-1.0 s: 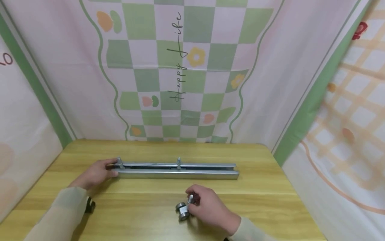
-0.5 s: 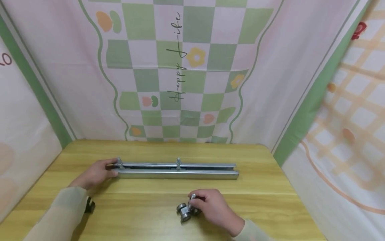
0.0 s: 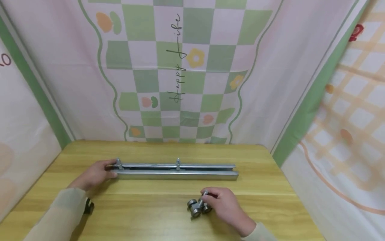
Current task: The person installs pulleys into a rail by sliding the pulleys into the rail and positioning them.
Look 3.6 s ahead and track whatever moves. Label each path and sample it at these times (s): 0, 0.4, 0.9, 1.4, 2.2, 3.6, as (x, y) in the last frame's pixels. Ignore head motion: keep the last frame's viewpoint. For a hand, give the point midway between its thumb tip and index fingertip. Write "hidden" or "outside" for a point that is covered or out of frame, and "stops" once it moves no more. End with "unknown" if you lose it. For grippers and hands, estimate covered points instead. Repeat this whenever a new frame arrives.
four-wheeled metal pulley with bolt: (199, 206) (215, 199) (237, 190) (249, 185) (247, 175) (235, 170)
right hand: (209, 194) (228, 187) (250, 179) (263, 174) (261, 164) (242, 162)

